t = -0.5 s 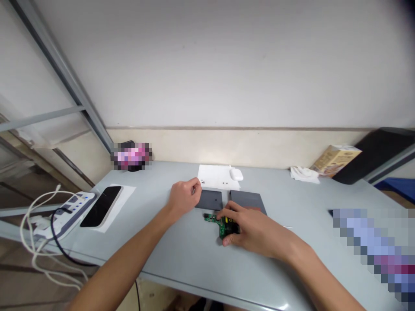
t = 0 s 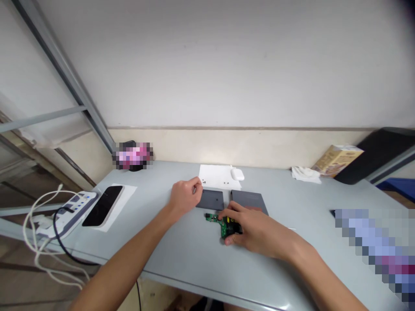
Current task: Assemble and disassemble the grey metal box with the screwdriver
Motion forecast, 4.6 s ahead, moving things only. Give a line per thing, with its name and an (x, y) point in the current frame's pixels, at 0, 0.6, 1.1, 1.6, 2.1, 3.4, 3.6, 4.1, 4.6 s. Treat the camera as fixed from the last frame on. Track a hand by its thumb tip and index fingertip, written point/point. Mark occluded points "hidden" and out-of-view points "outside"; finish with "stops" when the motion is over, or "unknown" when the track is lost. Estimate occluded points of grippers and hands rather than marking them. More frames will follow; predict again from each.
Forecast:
right hand: (226, 239)/(219, 223) (230, 242)/(218, 220) (230, 241)/(217, 219) (228, 240)/(217, 218) (230, 244)/(216, 215) stops

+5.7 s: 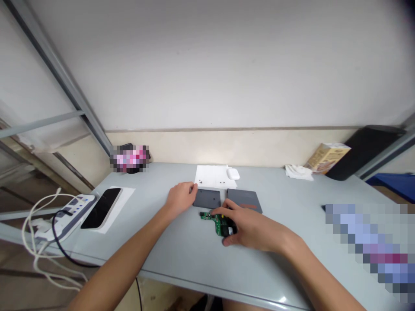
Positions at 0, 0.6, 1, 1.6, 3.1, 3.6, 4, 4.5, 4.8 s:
green circuit board: (221, 224) (221, 223) (221, 224) (221, 224) (217, 202) stops
left hand: (195, 185)/(193, 196) (195, 185)/(193, 194) (195, 186)/(193, 195) (195, 186)/(193, 195) (201, 189)/(198, 198) (199, 190)/(199, 196) (198, 189)/(199, 194) (197, 194)/(201, 193) (197, 193)/(199, 194)
right hand: (228, 243)/(212, 217) (228, 243)/(211, 217) (227, 243)/(211, 216) (228, 242)/(212, 217) (219, 208)/(215, 199) stops

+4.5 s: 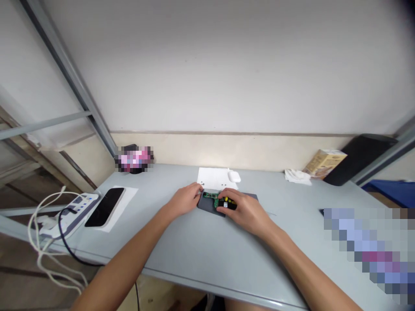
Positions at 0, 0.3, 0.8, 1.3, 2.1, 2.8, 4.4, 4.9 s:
black and yellow screwdriver: (230, 200) (229, 201) (232, 200) (231, 201) (229, 202) (230, 202) hidden (255, 176)
left hand: (199, 195)/(203, 194) (199, 194)/(202, 196) (200, 195)/(203, 195) (201, 194)/(203, 194) (199, 193)/(200, 194) (198, 195)/(201, 195) (225, 211)/(224, 192) (227, 221)/(227, 197)

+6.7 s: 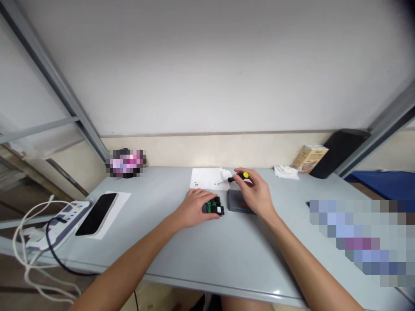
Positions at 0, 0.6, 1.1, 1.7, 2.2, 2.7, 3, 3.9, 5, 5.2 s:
black and yellow screwdriver: (233, 179) (234, 179) (231, 181) (230, 182) (230, 182) (230, 182) (230, 182) (228, 182) (219, 179) (220, 181)
small black screw: (219, 184) (210, 188) (206, 193) (205, 193) (204, 193) (205, 194) (206, 193) (206, 195) hidden hidden
left hand: (219, 218)/(219, 198) (208, 197)/(208, 194) (207, 195)/(207, 196) (205, 194)/(207, 196) (202, 192)/(206, 193) (204, 193)/(208, 195) (204, 194)/(208, 195) (206, 196)/(208, 197) (211, 197)/(211, 199) (211, 199)/(211, 201)
right hand: (235, 175)/(234, 171) (243, 169)/(239, 169) (238, 171)/(235, 172) (237, 173)/(234, 172) (237, 173)/(233, 172) (236, 172)/(233, 173) (237, 172)/(234, 173) (235, 175)/(237, 168) (216, 173)/(217, 164) (217, 177)/(218, 168)

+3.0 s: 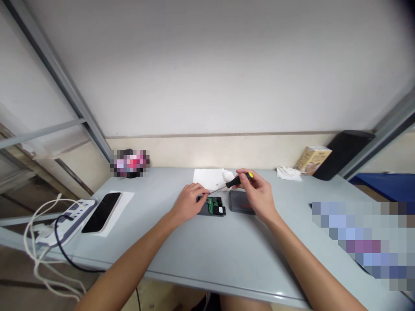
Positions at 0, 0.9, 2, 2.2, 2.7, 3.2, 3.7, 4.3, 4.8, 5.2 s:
black and yellow screwdriver: (232, 182) (230, 183) (222, 179) (223, 182) (223, 182) (223, 182) (227, 180) (230, 180) stops
left hand: (206, 194)/(211, 196) (208, 196)/(210, 197) (213, 198)/(213, 199) (213, 199)/(213, 201) (213, 199)/(213, 201) (213, 200)/(214, 199) (220, 216)/(219, 194) (219, 218)/(220, 197) stops
right hand: (239, 173)/(236, 173) (237, 176)/(239, 169) (218, 173)/(219, 165) (219, 178)/(220, 169) (221, 176)/(223, 167) (221, 176)/(223, 168) (226, 173)/(228, 165) stops

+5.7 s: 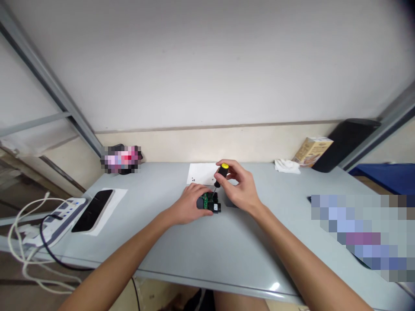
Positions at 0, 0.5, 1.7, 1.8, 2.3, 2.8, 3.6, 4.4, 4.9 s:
black and yellow screwdriver: (219, 180) (217, 180) (218, 181) (217, 182) (220, 182) (222, 181) (224, 183) stops
left hand: (213, 215)/(215, 193) (213, 215)/(215, 193) (213, 214)/(211, 203) (213, 215)/(210, 203) (213, 214)/(210, 203) (213, 212)/(210, 204) (213, 213)/(211, 204) (215, 212)/(212, 203) (217, 211)/(214, 201)
right hand: (216, 174)/(216, 166) (214, 177)/(213, 169) (226, 161)/(213, 171) (223, 165)/(215, 174) (226, 166)/(222, 171) (230, 159)/(221, 169) (227, 165)/(230, 171) (234, 156)/(230, 169) (227, 162)/(233, 172)

